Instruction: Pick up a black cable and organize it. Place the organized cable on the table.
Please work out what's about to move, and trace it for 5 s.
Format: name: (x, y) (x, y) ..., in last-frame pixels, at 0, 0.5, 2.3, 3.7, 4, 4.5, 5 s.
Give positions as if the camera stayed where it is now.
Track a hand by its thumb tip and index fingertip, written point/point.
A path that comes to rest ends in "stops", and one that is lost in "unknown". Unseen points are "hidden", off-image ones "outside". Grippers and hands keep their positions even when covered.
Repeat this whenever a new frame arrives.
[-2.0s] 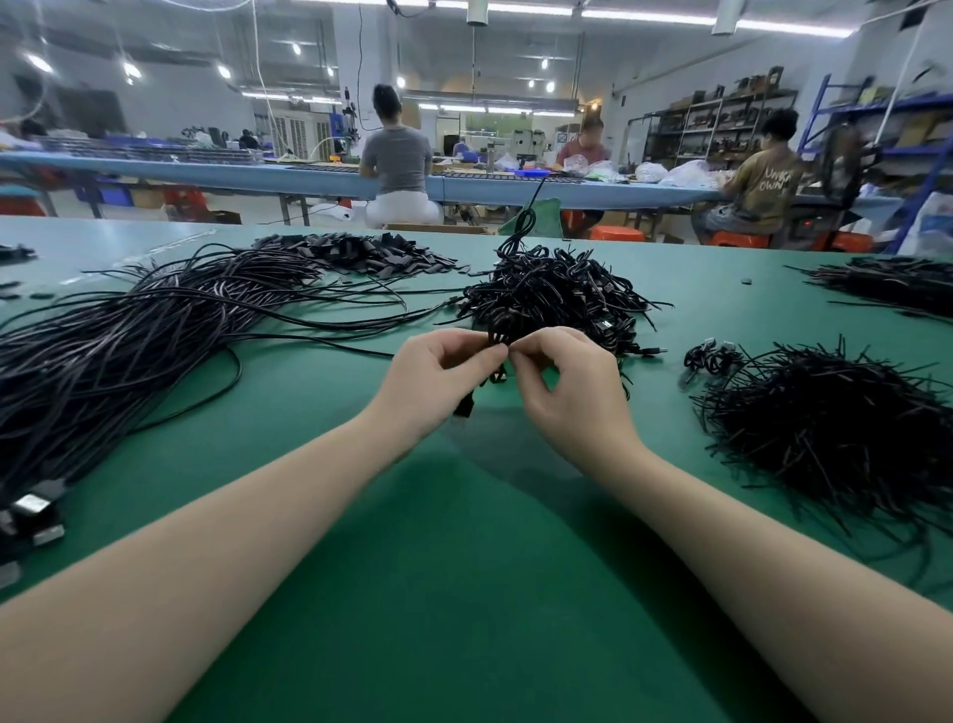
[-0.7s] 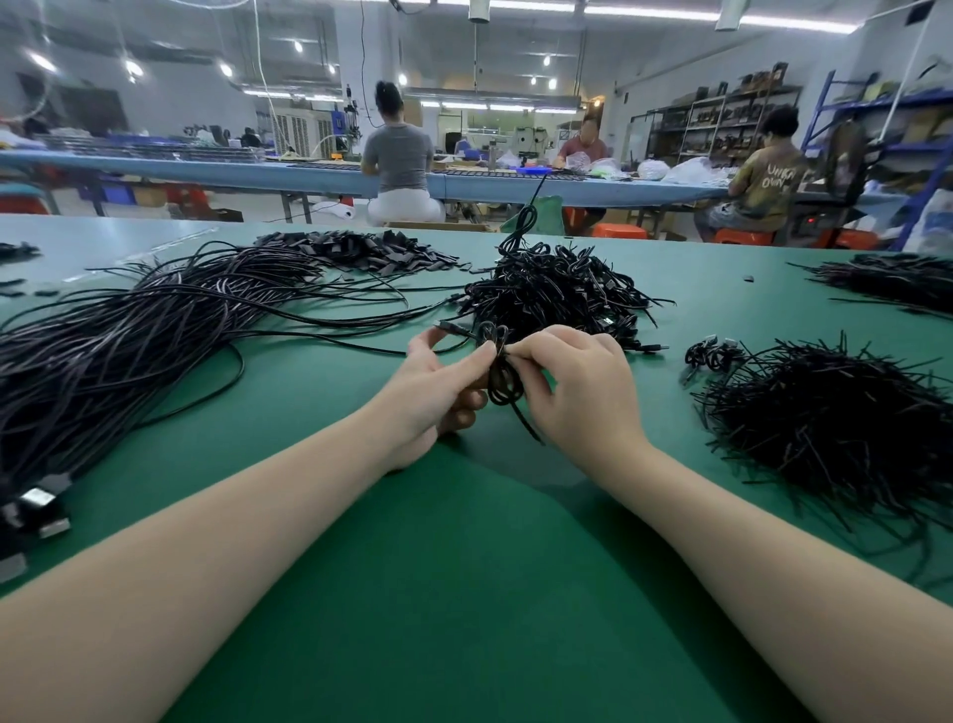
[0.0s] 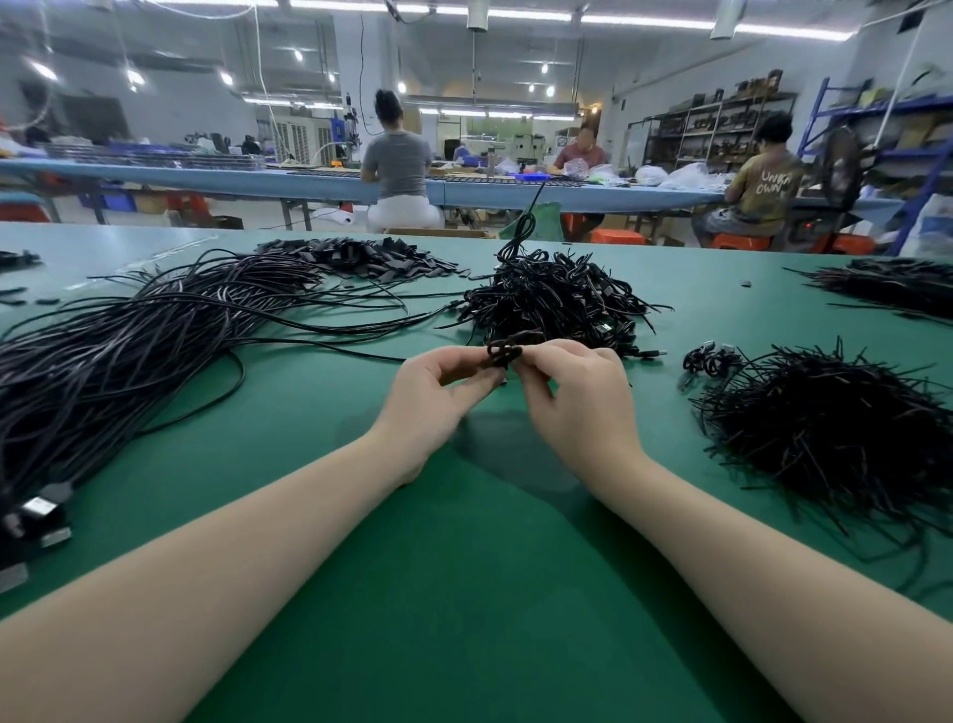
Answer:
black USB cable: (503, 356) (470, 377) (487, 352) hidden hidden hidden hidden
black USB cable: hidden hidden hidden hidden (501, 401) (517, 398) (439, 299)
left hand: (502, 374)/(505, 356) (472, 365)/(494, 355) (469, 383)/(486, 359) (394, 140)/(390, 176) (544, 283)/(523, 333) (448, 250)/(441, 259) (376, 86)/(401, 109)
right hand: (521, 359)/(510, 355) (513, 359)/(499, 357) (490, 366)/(490, 318) (468, 366)/(493, 299) (517, 327)/(510, 334) (511, 320)/(519, 337) (448, 341)/(437, 392)

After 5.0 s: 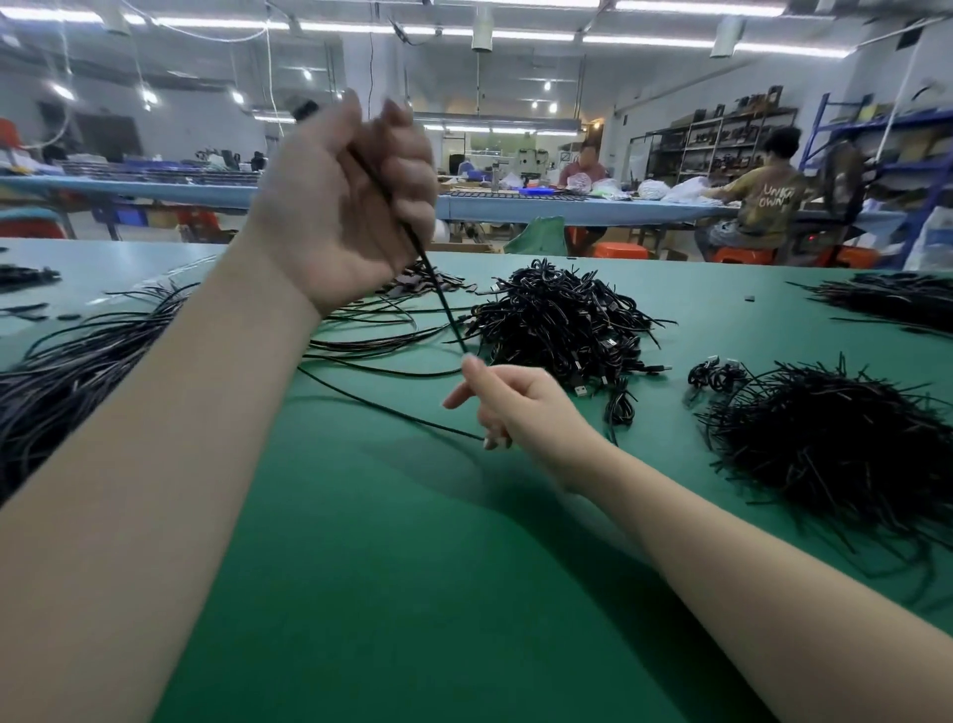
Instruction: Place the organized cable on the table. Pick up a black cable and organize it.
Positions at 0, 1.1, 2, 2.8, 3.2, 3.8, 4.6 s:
black USB cable: (451, 321) (434, 271) (461, 292) (479, 334) (493, 347) (509, 341) (525, 382)
left hand: (394, 123)/(419, 147) (429, 175)/(482, 226) (467, 210)/(478, 231) (499, 274)/(524, 332) (516, 281)/(545, 328) (530, 317)/(555, 360) (505, 390)/(485, 403)
right hand: (460, 359)/(449, 409) (468, 324)/(434, 342) (500, 335)/(480, 373) (491, 348)/(480, 347) (497, 319)/(463, 359) (505, 366)/(500, 392) (532, 384)/(556, 355)

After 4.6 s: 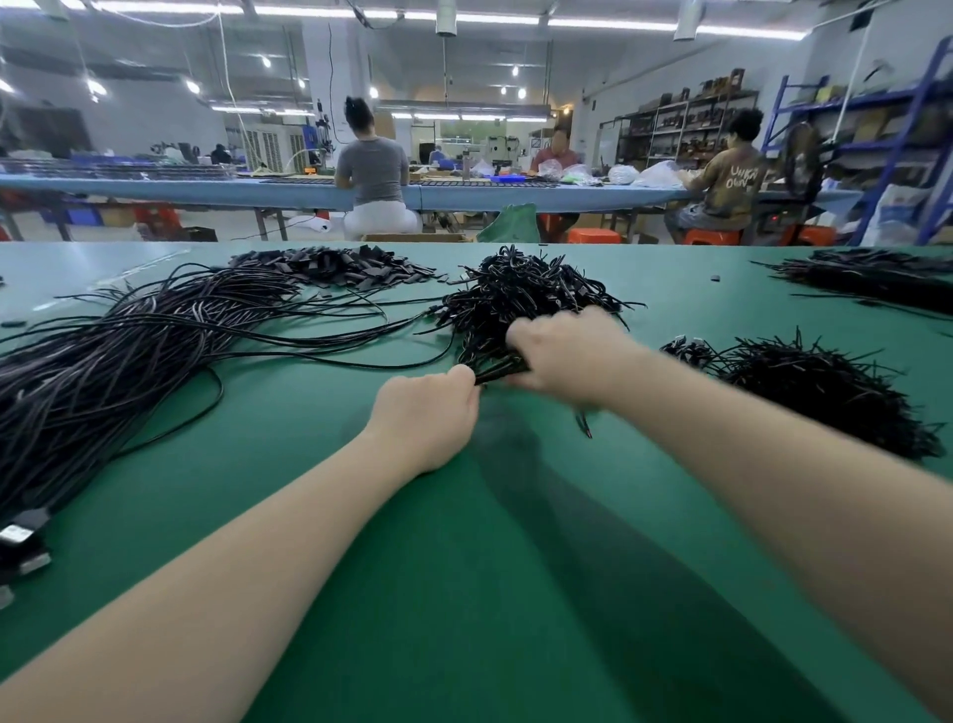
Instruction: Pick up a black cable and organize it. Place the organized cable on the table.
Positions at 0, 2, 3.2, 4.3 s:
black USB cable: (494, 368) (466, 366) (472, 362) (455, 348)
black twist tie: hidden (453, 363) (478, 376) (468, 344)
left hand: (475, 377)/(455, 391) (451, 369)/(448, 375) (472, 351)/(467, 382) (460, 326)/(456, 396)
right hand: (501, 370)/(524, 340) (462, 356)/(446, 360) (473, 363)/(467, 367) (475, 360)/(480, 362)

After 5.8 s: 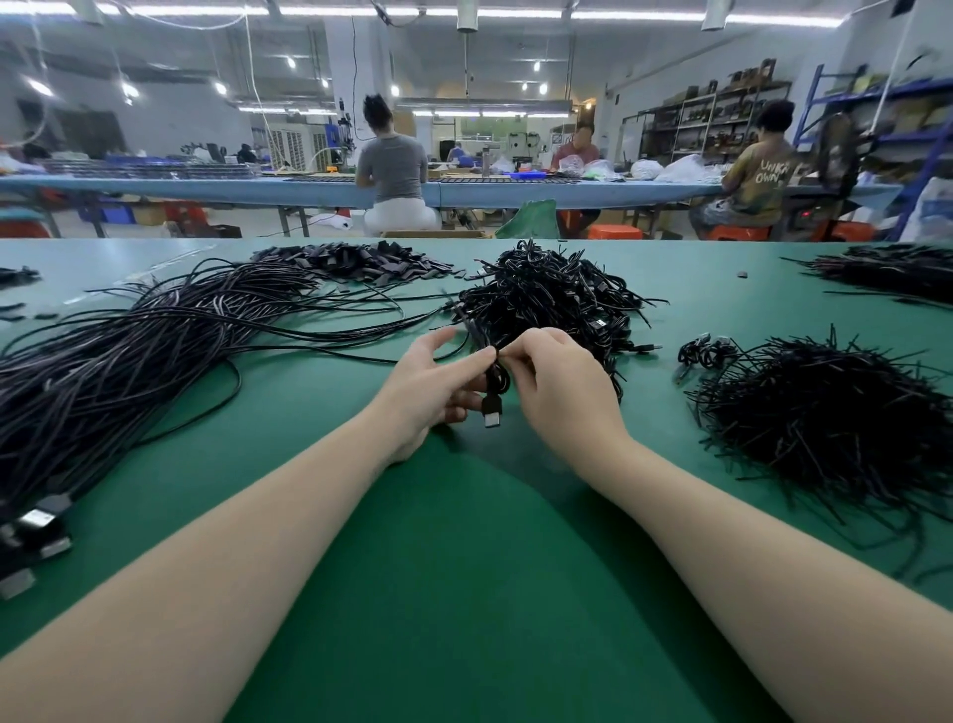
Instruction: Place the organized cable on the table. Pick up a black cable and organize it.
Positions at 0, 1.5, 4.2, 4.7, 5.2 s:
black USB cable: hidden hidden (45, 390) (170, 335) (335, 264)
left hand: (491, 348)/(467, 330) (481, 349)/(463, 319) (81, 372)/(30, 399) unknown
right hand: (508, 350)/(505, 352) (504, 353)/(502, 355) (464, 395)/(457, 399) (466, 396)/(455, 399) (487, 324)/(544, 253)

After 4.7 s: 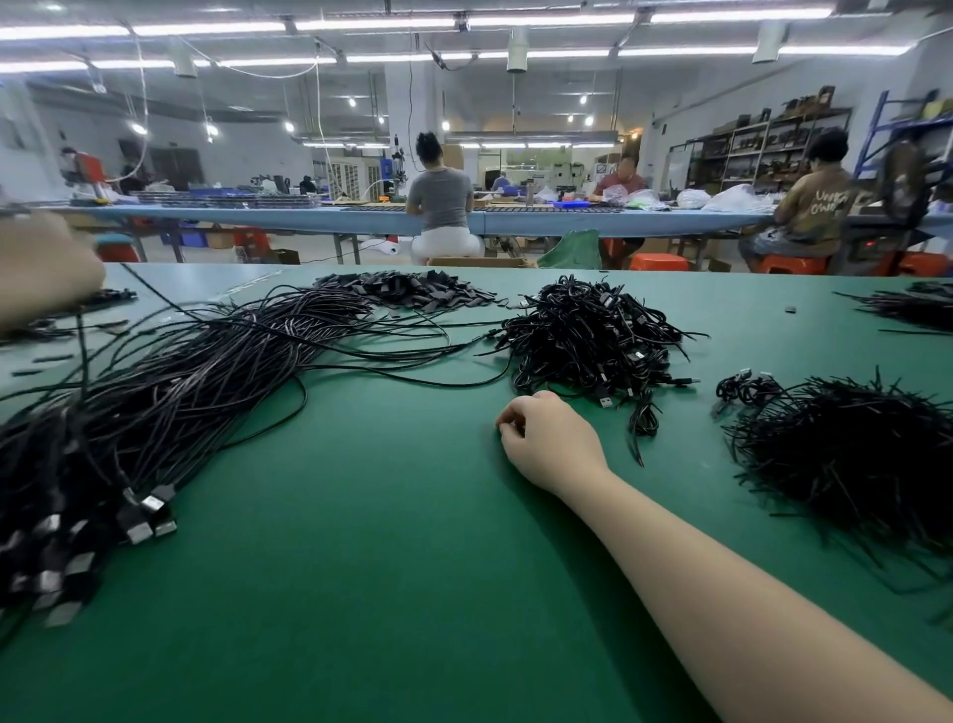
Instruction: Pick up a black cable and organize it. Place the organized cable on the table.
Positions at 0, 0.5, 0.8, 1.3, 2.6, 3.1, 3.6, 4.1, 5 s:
black USB cable: (260, 356) (402, 301) (525, 370) (488, 398) (481, 322) (446, 292) (478, 348) (488, 347) (516, 379)
right hand: (507, 420)/(497, 422) (529, 355)/(584, 293) (538, 382)/(536, 358) (501, 391)/(507, 409) (504, 369)/(528, 404) (484, 386)/(465, 414) (512, 339)/(488, 350) (496, 379)/(488, 406) (523, 361)/(506, 384)

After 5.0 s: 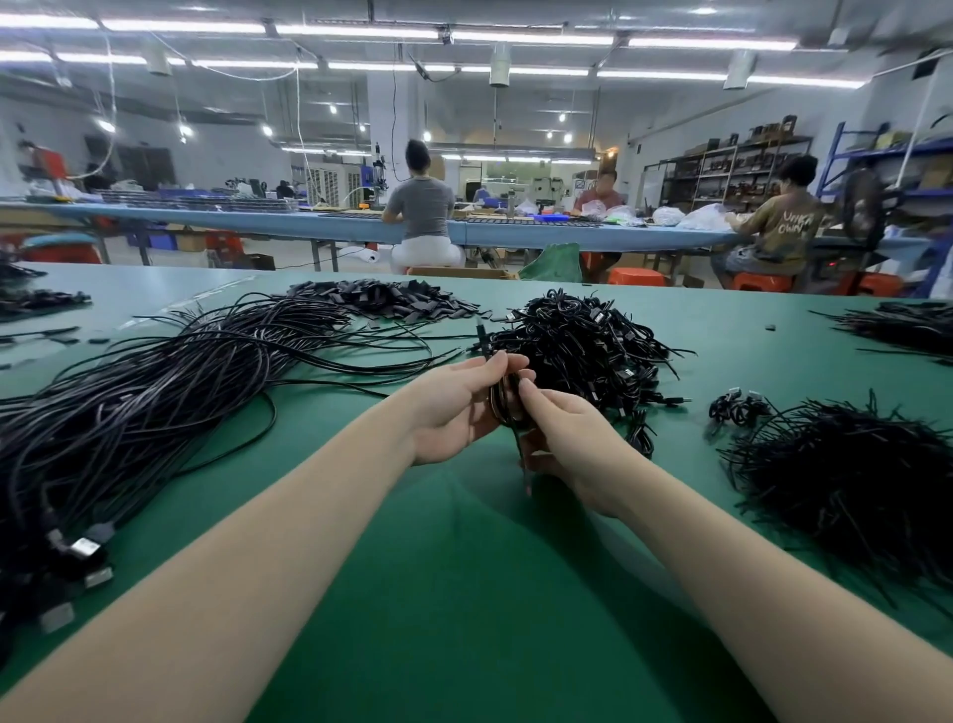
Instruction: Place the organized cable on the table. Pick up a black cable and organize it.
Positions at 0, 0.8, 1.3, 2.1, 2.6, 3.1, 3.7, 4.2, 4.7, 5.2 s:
black USB cable: (506, 400) (510, 382) (519, 384) (510, 402) (506, 398) (505, 374) (511, 413) (593, 452) (526, 391) (507, 421)
black twist tie: hidden hidden hidden hidden (776, 419) (594, 355) (498, 404) (579, 434) (525, 397) (516, 407)
left hand: (508, 357)/(526, 363) (519, 362)/(537, 370) (525, 374)/(531, 400) (496, 407)/(487, 419) (502, 399)/(480, 430) (509, 377)/(487, 414) (491, 426)/(501, 399) (571, 444)/(544, 439) (516, 382)/(518, 395) (511, 382)/(516, 393)
right hand: (513, 380)/(495, 404) (496, 395)/(495, 419) (530, 397)/(540, 431) (584, 409)/(608, 369) (769, 425)/(787, 417) (589, 359)/(584, 343) (504, 408)/(497, 396) (569, 422)/(591, 440) (525, 390)/(519, 406) (519, 403)/(514, 407)

